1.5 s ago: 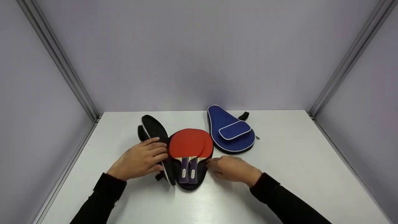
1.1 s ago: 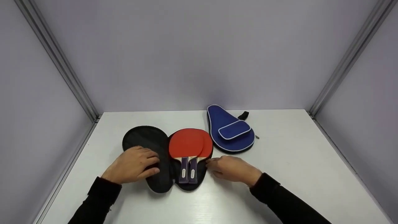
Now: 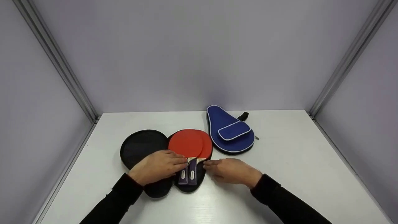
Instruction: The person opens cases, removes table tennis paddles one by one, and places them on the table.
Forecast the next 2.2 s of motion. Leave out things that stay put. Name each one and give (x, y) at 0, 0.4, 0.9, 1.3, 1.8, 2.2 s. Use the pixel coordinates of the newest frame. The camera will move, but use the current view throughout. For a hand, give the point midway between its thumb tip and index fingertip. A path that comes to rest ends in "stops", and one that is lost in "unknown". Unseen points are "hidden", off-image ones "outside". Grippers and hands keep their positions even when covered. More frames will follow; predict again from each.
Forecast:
red table tennis paddle: (185, 150) (185, 150) (185, 150) (185, 149) (183, 143) (179, 139)
left hand: (182, 166) (188, 170) (189, 171) (188, 168) (181, 157) (174, 144)

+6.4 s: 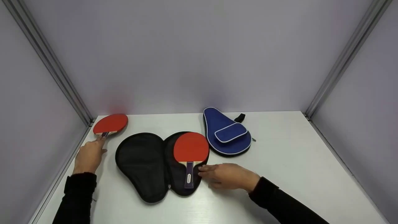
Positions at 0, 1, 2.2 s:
left hand: (107, 145) (104, 147) (148, 136)

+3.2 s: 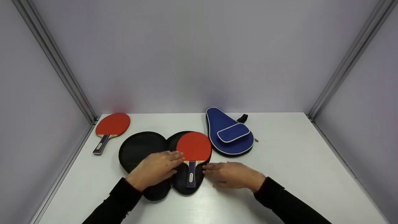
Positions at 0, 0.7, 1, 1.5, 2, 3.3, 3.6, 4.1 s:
red table tennis paddle: (193, 152) (193, 152) (193, 152) (192, 152) (191, 150) (184, 136) (182, 130) (169, 121)
left hand: (180, 163) (190, 177) (195, 179) (193, 179) (188, 169) (174, 142) (169, 137) (157, 129)

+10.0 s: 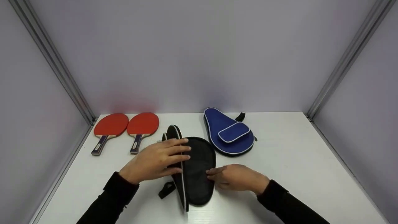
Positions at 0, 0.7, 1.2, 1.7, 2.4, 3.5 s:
black paddle case: (187, 170) (185, 169) (184, 171) (183, 171) (181, 164) (178, 133)
left hand: (186, 162) (190, 158) (199, 168) (195, 180) (186, 187) (183, 152)
right hand: (213, 179) (208, 184) (219, 177) (224, 168) (232, 150) (235, 135)

